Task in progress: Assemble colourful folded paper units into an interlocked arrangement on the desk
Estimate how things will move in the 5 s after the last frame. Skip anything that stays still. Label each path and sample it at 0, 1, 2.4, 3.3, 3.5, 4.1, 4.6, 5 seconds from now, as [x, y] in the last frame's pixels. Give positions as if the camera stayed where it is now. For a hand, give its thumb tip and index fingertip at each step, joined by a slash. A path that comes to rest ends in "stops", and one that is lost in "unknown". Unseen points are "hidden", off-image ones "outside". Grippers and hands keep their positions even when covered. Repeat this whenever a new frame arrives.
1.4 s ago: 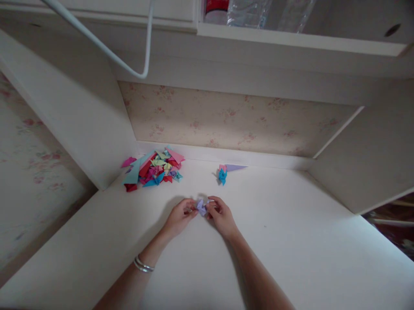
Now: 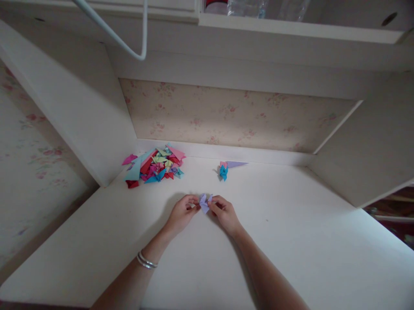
lavender paper crane: [205, 203] [207, 202] [225, 184] stops
left hand: [201, 206]/[199, 201] [203, 207]/[200, 201] [202, 207]/[203, 207] [201, 208]/[203, 209] [201, 208]/[203, 209] [201, 209]/[203, 210] [179, 193]/[181, 193] [160, 176]/[154, 178]
right hand: [209, 202]/[207, 205] [211, 198]/[209, 199] [232, 184]/[228, 182] [231, 183]/[228, 180] [231, 183]/[228, 182] [238, 184]/[236, 180] [222, 209]/[218, 210] [221, 208]/[217, 210]

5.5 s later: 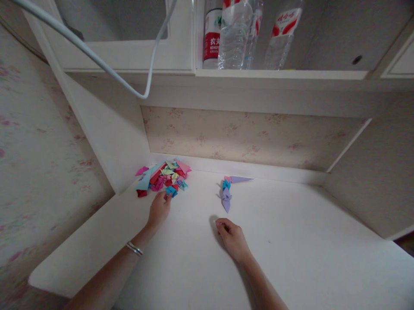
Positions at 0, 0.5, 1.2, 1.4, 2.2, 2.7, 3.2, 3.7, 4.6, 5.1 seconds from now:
bright blue paper crane: [171, 191] [219, 217] [216, 219] [216, 219] [218, 220] [216, 222] [216, 221] [218, 220] [219, 219] [228, 211]
left hand: [171, 194]/[171, 197] [218, 218]/[220, 222] [214, 217]/[212, 216] [213, 220]/[216, 219] [213, 216]/[216, 222] [212, 214]/[215, 219] [213, 215]/[215, 218] [214, 215]/[216, 215] [214, 206]/[216, 209] [226, 206]/[227, 206]
right hand: [218, 222]/[215, 225] [228, 214]/[221, 214] [220, 222]/[218, 219] [219, 224]/[219, 214] [222, 219]/[216, 216] [217, 224]/[214, 218] [218, 223]/[216, 218] [220, 221]/[217, 216] [222, 221]/[219, 217] [232, 214]/[229, 210]

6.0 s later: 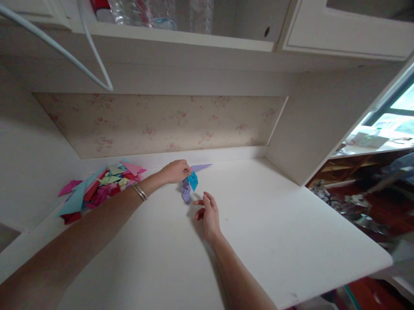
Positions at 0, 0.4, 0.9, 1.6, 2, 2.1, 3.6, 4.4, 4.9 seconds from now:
pink paper airplane: [134, 169] [134, 169] [134, 169] [134, 169] [134, 169] [134, 169] [126, 166] [166, 211] [163, 212]
left hand: [190, 173]/[190, 177] [191, 172]/[191, 173] [192, 173]/[190, 172] [188, 171]/[189, 173] [161, 209]/[147, 223] [154, 221]/[140, 237] [152, 225]/[141, 237] [150, 218]/[154, 225] [149, 220]/[149, 226]
right hand: [205, 196]/[204, 193] [197, 198]/[192, 201] [193, 199]/[190, 204] [194, 199]/[190, 205] [190, 202]/[188, 207] [188, 204]/[187, 210] [124, 175]/[125, 173] [154, 219]/[156, 222] [154, 220]/[155, 224]

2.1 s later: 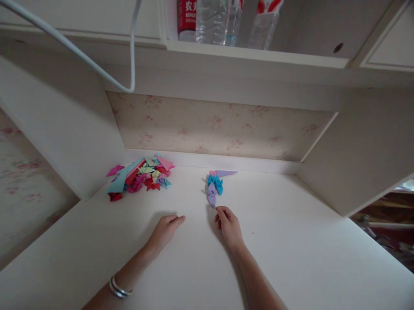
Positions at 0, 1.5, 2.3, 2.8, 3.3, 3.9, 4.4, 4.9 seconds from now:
pink paper airplane: [166, 164] [160, 160] [195, 209] stops
left hand: [186, 215]/[173, 227] [183, 219]/[173, 228] [184, 212]/[185, 219] [183, 214]/[181, 220] [183, 216]/[184, 219] [181, 212]/[181, 218] [178, 207]/[179, 218] [182, 214]/[183, 219]
right hand: [219, 207]/[215, 213] [160, 167]/[160, 166] [187, 214]/[187, 217] stops

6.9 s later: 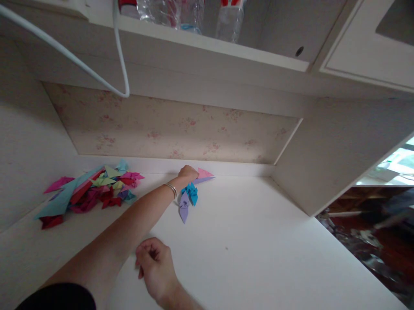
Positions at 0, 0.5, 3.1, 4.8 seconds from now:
left hand: [199, 178]/[197, 177] [202, 180]/[199, 174] [222, 192]/[216, 188] unknown
right hand: [136, 251]/[135, 255] [133, 258]/[128, 263] unknown

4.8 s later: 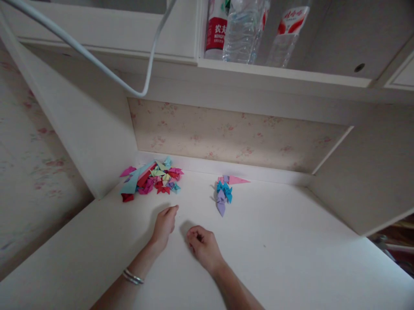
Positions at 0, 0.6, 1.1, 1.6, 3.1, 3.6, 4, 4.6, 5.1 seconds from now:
pale turquoise paper crane: [175, 188] [175, 188] [175, 189] [196, 212] [198, 217] [198, 217] [199, 218] [224, 211] [221, 214]
right hand: [189, 233]/[186, 238] [175, 197]/[175, 193] [177, 190]/[176, 189] [199, 216]/[204, 211] [205, 217]/[205, 216] [205, 217]/[206, 220] [207, 216]/[205, 221] [232, 213]/[230, 214] [230, 213]/[227, 213]

